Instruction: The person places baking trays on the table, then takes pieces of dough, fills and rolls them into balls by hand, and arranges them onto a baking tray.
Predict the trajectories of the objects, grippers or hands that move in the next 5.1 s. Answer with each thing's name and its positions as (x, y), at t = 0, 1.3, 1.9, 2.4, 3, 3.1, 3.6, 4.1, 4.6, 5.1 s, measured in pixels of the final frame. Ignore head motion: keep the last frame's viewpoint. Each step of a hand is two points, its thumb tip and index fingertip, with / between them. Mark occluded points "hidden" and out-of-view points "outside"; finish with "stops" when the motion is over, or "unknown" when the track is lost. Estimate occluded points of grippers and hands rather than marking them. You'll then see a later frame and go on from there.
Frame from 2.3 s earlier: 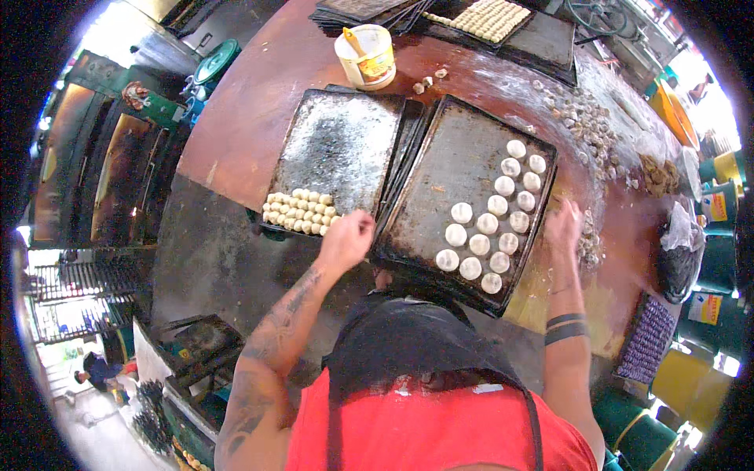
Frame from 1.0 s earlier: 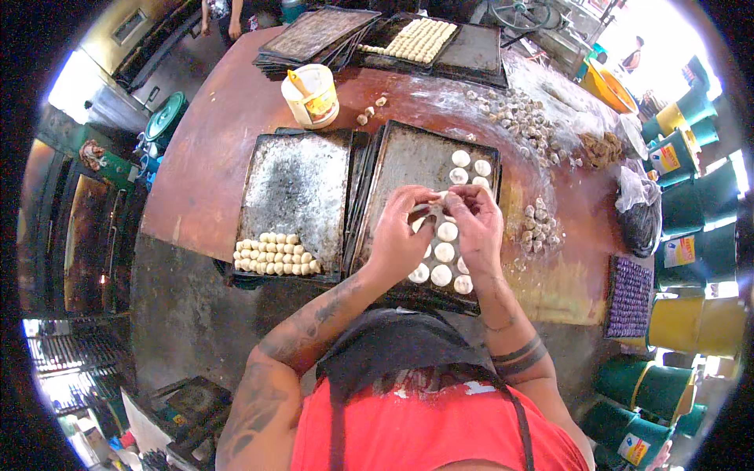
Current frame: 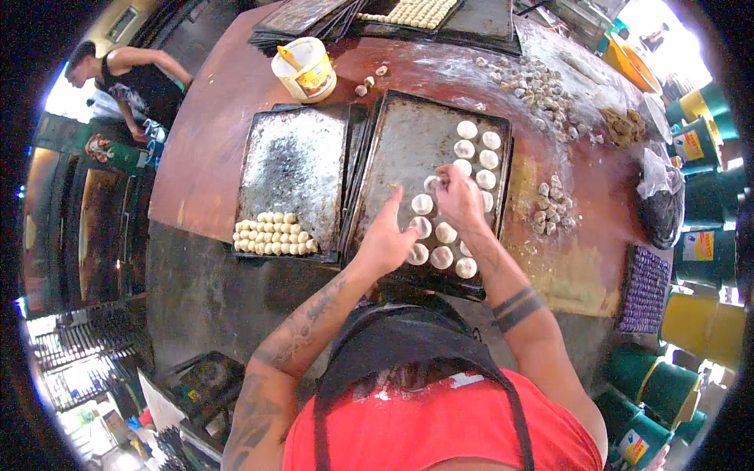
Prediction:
round filled dough ball: hidden (394, 194) (426, 186) (431, 203) (435, 166) (439, 161) (433, 164) stops
round filled dough ball: hidden hidden hidden hidden hidden hidden hidden (356, 196) (421, 188) (441, 169)
left hand: (411, 229)/(399, 193) (397, 192)/(399, 178) (422, 186)/(427, 180) (434, 199)/(439, 179) (414, 214)/(398, 180) (394, 222)/(374, 190) (346, 250)/(341, 244) (356, 199)/(354, 194) (419, 187)/(420, 173) (425, 167)/(425, 155)
right hand: (440, 189)/(440, 180) (408, 200)/(411, 187) (431, 183)/(431, 174) (418, 210)/(424, 188) (435, 170)/(437, 160) (440, 167)/(443, 153) (542, 161)/(545, 159) (487, 200)/(485, 194) (429, 197)/(434, 173) (444, 177)/(447, 158)

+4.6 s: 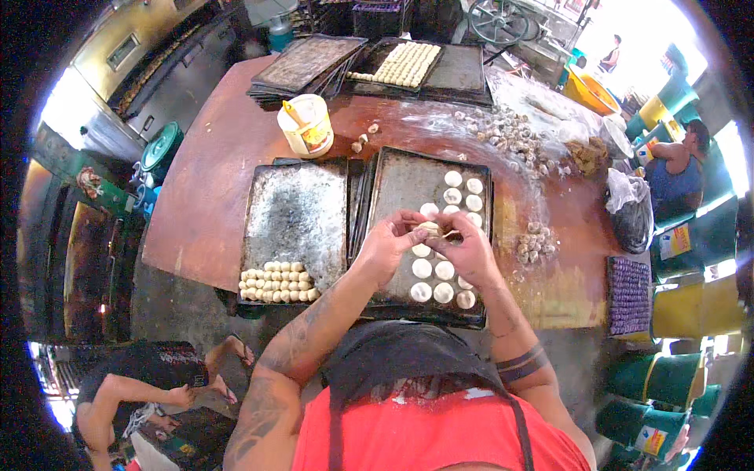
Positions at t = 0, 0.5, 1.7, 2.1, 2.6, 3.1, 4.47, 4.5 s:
round filled dough ball: (428, 230) (448, 211) (432, 191) stops
round filled dough ball: hidden hidden hidden hidden (362, 237) (417, 234) (433, 216) (432, 204)
left hand: (424, 230)/(423, 218) (432, 211)/(429, 202) (390, 293)/(378, 273) (322, 289)/(317, 286) (359, 243)/(356, 238) (412, 232)/(412, 219) (423, 252)/(401, 222) (419, 252)/(396, 221)
right hand: (432, 239)/(435, 218) (448, 218)/(449, 203) (427, 203)/(429, 186) (525, 219)/(530, 214) (466, 240)/(465, 236) (419, 243)/(419, 221) (431, 213)/(432, 208) (433, 201)/(435, 196)

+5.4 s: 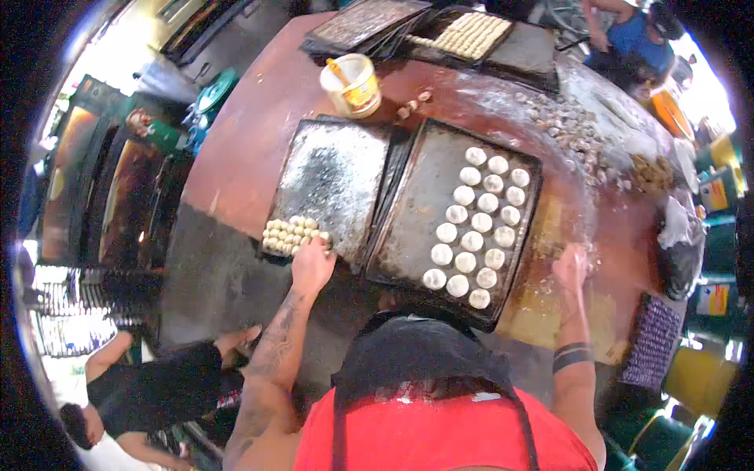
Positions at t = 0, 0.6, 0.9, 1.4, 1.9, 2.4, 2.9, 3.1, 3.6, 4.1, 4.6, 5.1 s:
round filled dough ball: (323, 239) (433, 211) (439, 210) (459, 199) (448, 221) (423, 259) (412, 271) stops
round filled dough ball: hidden hidden hidden hidden hidden hidden hidden hidden (417, 224) (468, 223) (459, 202) (450, 222)
left hand: (328, 251)/(322, 247) (425, 214)/(430, 201) (435, 211)/(441, 199) (442, 201)/(444, 191) (453, 217)/(462, 211) (408, 244)/(408, 222) (377, 255)/(379, 247) (343, 260)/(342, 254) (413, 230)/(414, 223) (460, 226)/(466, 213) (449, 207)/(448, 190) (443, 224)/(453, 218)
right hand: (560, 250)/(567, 250) (463, 225)/(468, 210) (442, 223)/(447, 199) (455, 200)/(457, 189) (432, 227)/(436, 209) (425, 252)/(428, 248) (473, 257)/(471, 240) (557, 263)/(561, 256) (497, 241)/(502, 223) (464, 239)/(469, 218) (459, 214)/(464, 193) (429, 231)/(433, 212)

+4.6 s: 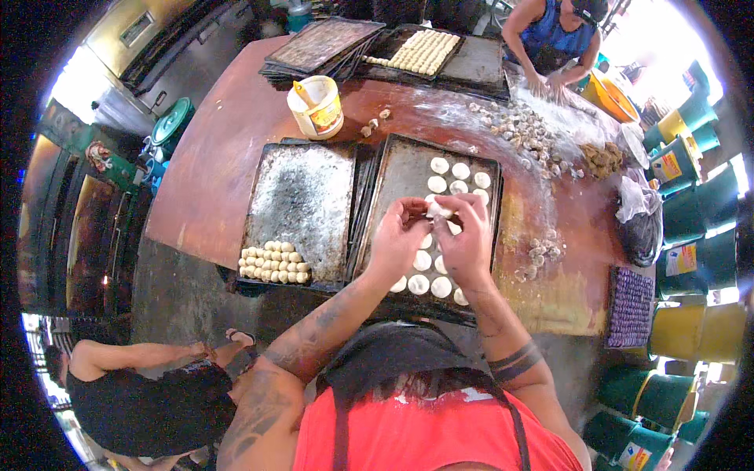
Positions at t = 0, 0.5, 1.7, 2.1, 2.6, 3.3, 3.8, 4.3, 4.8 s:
round filled dough ball: (437, 210) (430, 230) (372, 284) stops
round filled dough ball: hidden hidden hidden (419, 238) (435, 229) (430, 241) (407, 245) (397, 259) (399, 259)
left hand: (429, 215)/(424, 201) (426, 231)/(433, 226) (305, 266)/(303, 257) (411, 234)/(410, 225) (424, 225)/(427, 216) (429, 239)/(434, 224) (399, 252)/(391, 225) (334, 249)/(332, 241) (343, 238)/(341, 229)
right hand: (439, 221)/(442, 201) (411, 241)/(414, 222) (527, 269)/(532, 258) (443, 251)/(447, 235) (430, 233)/(433, 223) (415, 250)/(420, 227) (410, 250)/(414, 237) (405, 266)/(406, 245) (516, 231)/(520, 226)

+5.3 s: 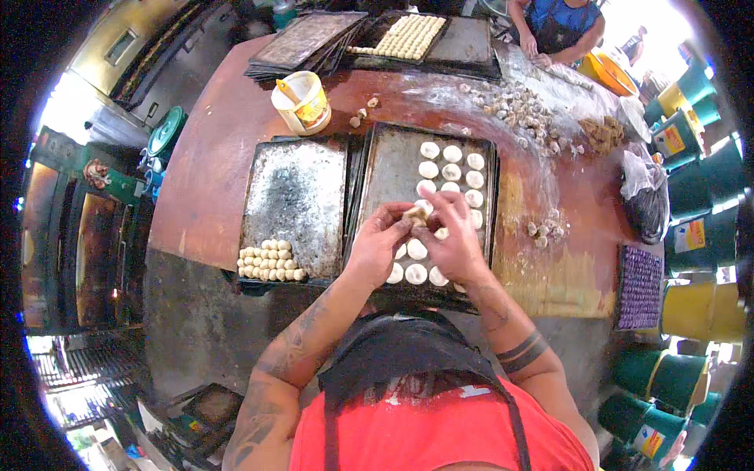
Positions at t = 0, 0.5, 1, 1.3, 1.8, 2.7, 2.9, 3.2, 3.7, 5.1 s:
round filled dough ball: (418, 213) (419, 204) (406, 224) (373, 212) (373, 251) stops
round filled dough ball: hidden hidden hidden hidden hidden (398, 219) (367, 235) (372, 233) (406, 201) (403, 206)
left hand: (410, 219)/(411, 208) (410, 214)/(408, 200) (409, 226)/(415, 205) (374, 223)/(372, 212) (297, 262)/(294, 253) (399, 224)/(397, 215) (369, 236)/(369, 227) (371, 233)/(372, 223) (403, 207)/(404, 194) (395, 222)/(387, 202)
right hand: (417, 226)/(420, 210) (422, 202)/(421, 190) (392, 233)/(394, 208) (380, 236)/(387, 210) (367, 281)/(367, 248) (444, 222)/(440, 210) (438, 229)/(438, 220) (431, 215)/(435, 205) (413, 212)/(414, 200) (401, 214)/(407, 202)

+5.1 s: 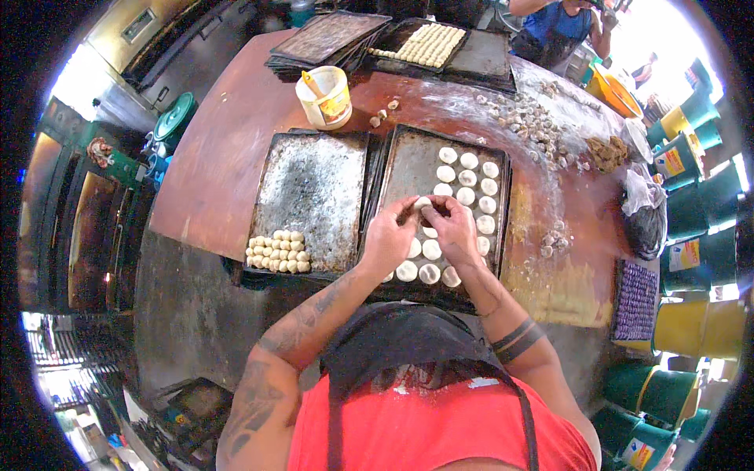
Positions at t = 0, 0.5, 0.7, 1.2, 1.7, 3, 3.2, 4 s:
round filled dough ball: (422, 206) (408, 225) stops
round filled dough ball: hidden hidden hidden (331, 219) (439, 211) (399, 197) (393, 216) (387, 222)
left hand: (416, 220)/(407, 201) (388, 236)/(385, 219) (370, 249)/(369, 244) (331, 222)/(328, 216) (435, 210)/(437, 202) (397, 207)/(396, 197) (368, 222)/(360, 194) (337, 230)/(335, 226)
right hand: (420, 213)/(425, 203) (415, 242)/(411, 223) (515, 229)/(520, 220) (533, 235)/(532, 242) (445, 217)/(444, 200) (401, 220)/(411, 198) (395, 222)/(397, 211) (542, 242)/(548, 239)

